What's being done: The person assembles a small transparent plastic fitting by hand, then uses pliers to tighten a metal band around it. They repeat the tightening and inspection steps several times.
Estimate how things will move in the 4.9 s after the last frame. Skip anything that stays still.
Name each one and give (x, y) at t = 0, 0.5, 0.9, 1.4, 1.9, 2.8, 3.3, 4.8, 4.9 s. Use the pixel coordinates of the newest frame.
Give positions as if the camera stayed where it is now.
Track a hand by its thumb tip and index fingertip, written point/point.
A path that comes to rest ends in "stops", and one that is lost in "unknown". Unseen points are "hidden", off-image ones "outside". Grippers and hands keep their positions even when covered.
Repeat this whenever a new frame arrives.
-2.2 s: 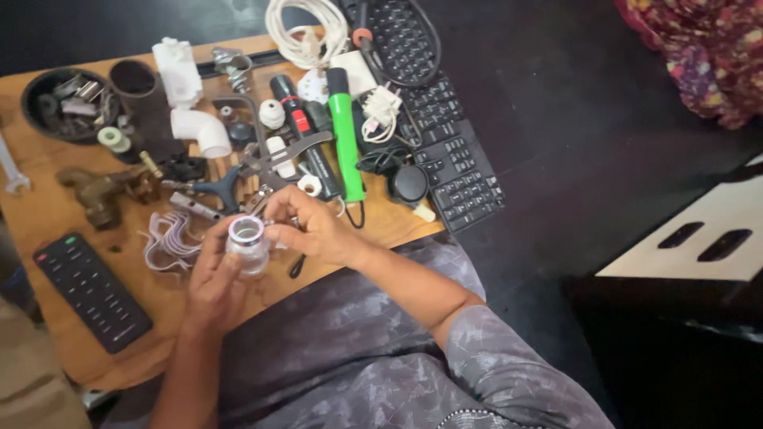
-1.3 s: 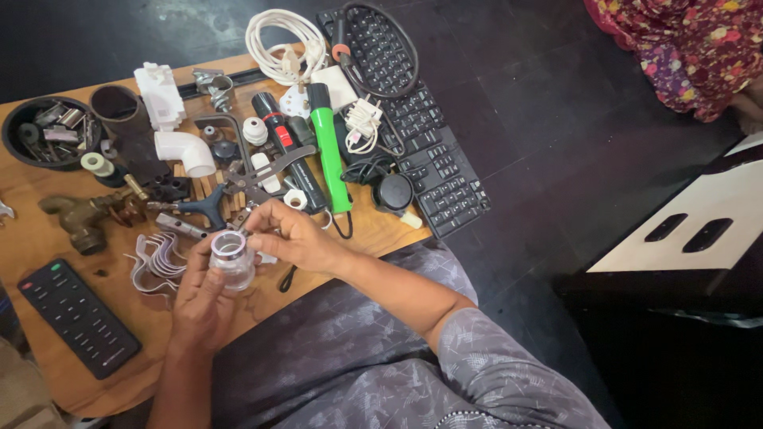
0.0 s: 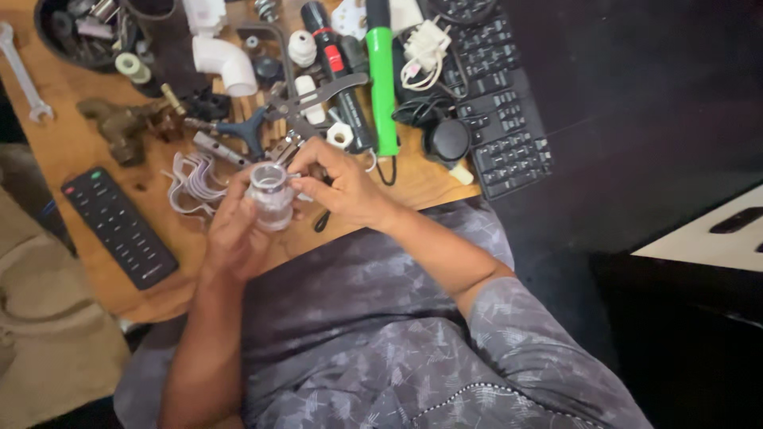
clear plastic fitting: (271, 197) (269, 196) (272, 197) (256, 194) (250, 190) (252, 189) (252, 189) (243, 209) (244, 202)
left hand: (247, 201)/(268, 168) (242, 193)/(266, 168) (245, 195)/(269, 169) (224, 186)/(258, 173) (224, 183)/(249, 166) (235, 183)/(246, 163) (237, 184)/(246, 161) (274, 210)/(235, 187) (272, 211)/(228, 186)
right hand: (296, 184)/(297, 175) (289, 178)/(294, 171) (297, 170)/(298, 169) (369, 128)/(369, 124) (400, 142)/(413, 149) (424, 143)/(411, 133) (391, 174)/(391, 163) (290, 178)/(289, 182) (295, 183)/(296, 185)

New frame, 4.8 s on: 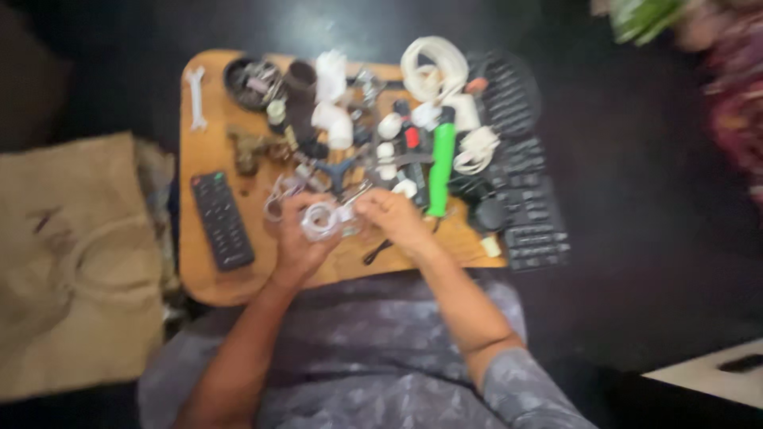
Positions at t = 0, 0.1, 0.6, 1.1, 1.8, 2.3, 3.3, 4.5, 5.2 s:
clear plastic fitting: (318, 222) (321, 216) (307, 211) (314, 203) (286, 190) (290, 189) (298, 191) (313, 199) (317, 201)
silver metal ring collar: (346, 212) (349, 214) (345, 216) (348, 214) (411, 201) (418, 217) stops
small open-ended steel wrench: (365, 216) (365, 216) (365, 216) (365, 216) (365, 216) (365, 216) (345, 226) (357, 213) (368, 216)
left hand: (341, 228)/(319, 201) (340, 229)/(313, 200) (338, 223)/(309, 190) (340, 219)/(319, 188) (313, 205)/(288, 179) (310, 207)/(286, 175) (316, 208)/(293, 170) (307, 198)/(312, 174) (330, 221)/(314, 182)
right hand: (358, 206)/(356, 210) (362, 210)/(361, 213) (364, 210)/(364, 213) (364, 217)/(359, 215) (427, 205)/(426, 196) (413, 209)/(412, 198) (353, 227)/(343, 221) (361, 219)/(351, 208) (370, 218)/(364, 223)

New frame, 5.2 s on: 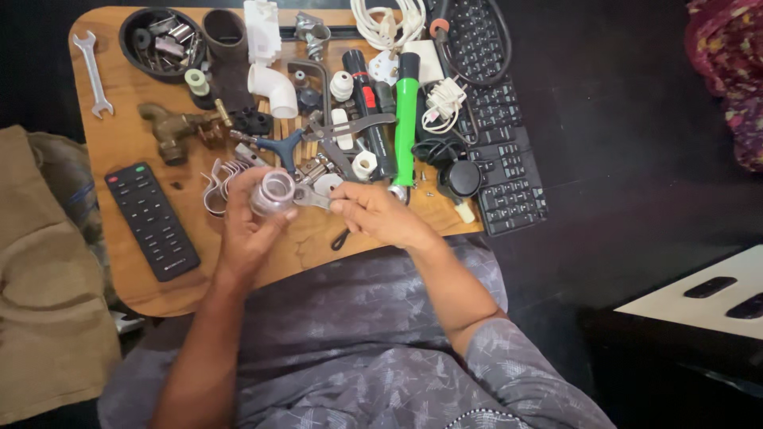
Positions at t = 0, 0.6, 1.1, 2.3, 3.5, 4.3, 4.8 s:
clear plastic fitting: (273, 193) (274, 213) (286, 192) (322, 214) (293, 191) (282, 221) (286, 203)
small open-ended steel wrench: (334, 204) (331, 216) (415, 178) (351, 203) (359, 198) (354, 212) (336, 208)
left hand: (291, 214)/(266, 172) (306, 226)/(282, 189) (295, 201)/(285, 175) (323, 229)/(322, 195) (291, 206)/(293, 169) (292, 233)/(289, 204) (275, 189)/(278, 180)
right hand: (337, 205)/(331, 210) (335, 210)/(333, 225) (410, 199)/(397, 192) (355, 210)/(342, 195) (360, 209)/(349, 191) (361, 223)/(351, 199) (342, 217)/(339, 204)

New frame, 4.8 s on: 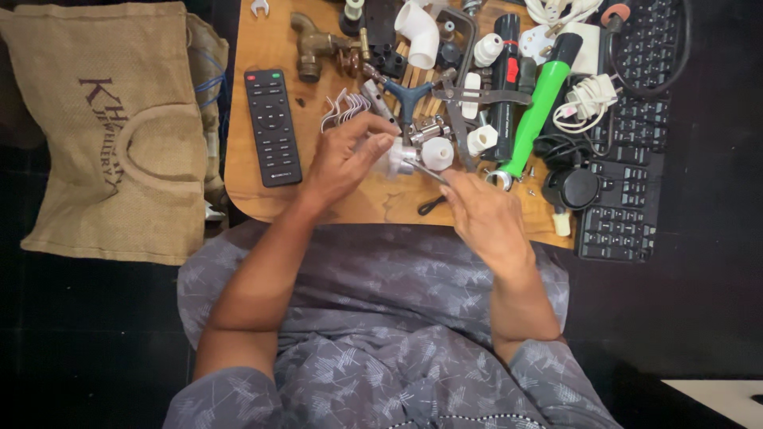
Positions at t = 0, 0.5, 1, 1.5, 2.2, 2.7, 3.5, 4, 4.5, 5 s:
clear plastic fitting: (391, 157) (371, 142) (343, 143) (347, 139) (364, 141) (373, 154) (291, 113) (305, 99) (329, 110) (355, 124)
small open-ended steel wrench: (441, 179) (431, 176) (390, 187) (423, 181) (429, 174) (425, 183) (395, 185) (388, 173) (394, 178) (394, 178)
left hand: (388, 139)/(392, 132) (382, 140)/(374, 113) (350, 126)/(322, 108) (318, 108)/(338, 99) (323, 108)/(360, 112) (357, 119)/(383, 141) (243, 104)/(291, 96) (269, 97)/(295, 66) (317, 107)/(320, 83) (355, 136)/(351, 93)
right hand: (443, 189)/(445, 176) (431, 181)/(433, 167) (393, 194)/(398, 187) (422, 183)/(418, 195) (433, 176)/(422, 173) (430, 185)/(420, 185) (399, 198)/(400, 179) (395, 183)/(395, 164) (561, 123)/(562, 114) (446, 138)/(479, 74)

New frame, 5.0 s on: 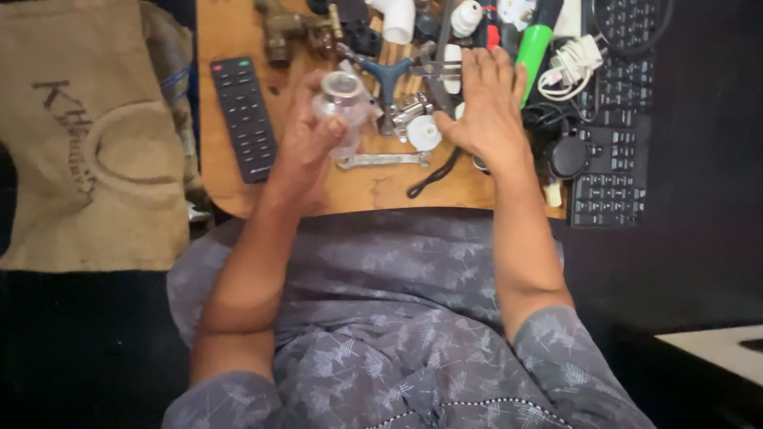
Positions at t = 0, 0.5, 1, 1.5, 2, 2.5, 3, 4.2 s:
clear plastic fitting: (341, 107) (350, 125) (390, 134) (372, 133) (374, 134) (373, 125) (387, 149) (374, 179)
flat dark metal pliers: (440, 72) (456, 121) (436, 141) (420, 132) (427, 126) (424, 176) (412, 186) (433, 226)
left hand: (342, 120)/(335, 74) (327, 101)/(361, 94) (397, 166)/(390, 101) (386, 168)/(367, 102) (386, 167)/(370, 105) (369, 152)/(369, 96) (382, 179)/(394, 123) (377, 212)/(396, 171)
right hand: (435, 119)/(467, 49) (449, 148)/(470, 85) (433, 145)/(442, 133) (437, 152)/(451, 127) (455, 145)/(452, 130) (453, 168)/(450, 168) (435, 182)/(434, 187) (452, 209)/(443, 208)

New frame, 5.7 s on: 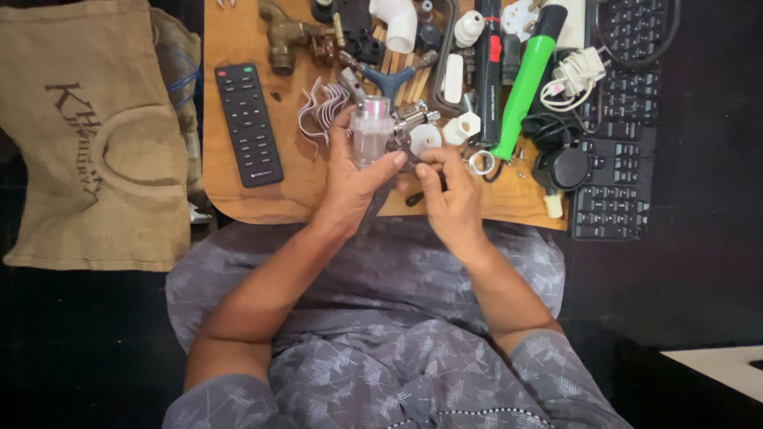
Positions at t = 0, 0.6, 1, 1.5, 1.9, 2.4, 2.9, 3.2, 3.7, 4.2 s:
clear plastic fitting: (372, 131) (353, 137) (329, 152) (343, 158) (336, 150) (338, 147) (334, 154) stops
flat dark metal pliers: (401, 155) (392, 168) (423, 167) (402, 164) (393, 165) (395, 174) (384, 183) stops
left hand: (398, 161)/(364, 110) (396, 162)/(343, 110) (321, 172)/(326, 130) (335, 180)/(344, 144) (329, 122)/(330, 126) (347, 117)/(322, 94) (338, 119)/(330, 78) (337, 119)/(327, 76) (337, 128)/(327, 86) (337, 122)/(326, 86)
right hand: (419, 170)/(424, 160) (358, 241)/(403, 148) (440, 251)/(447, 153) (425, 223)/(437, 151) (406, 194)/(431, 145) (395, 188)/(413, 148) (391, 205)/(402, 165) (389, 208)/(398, 168) stops

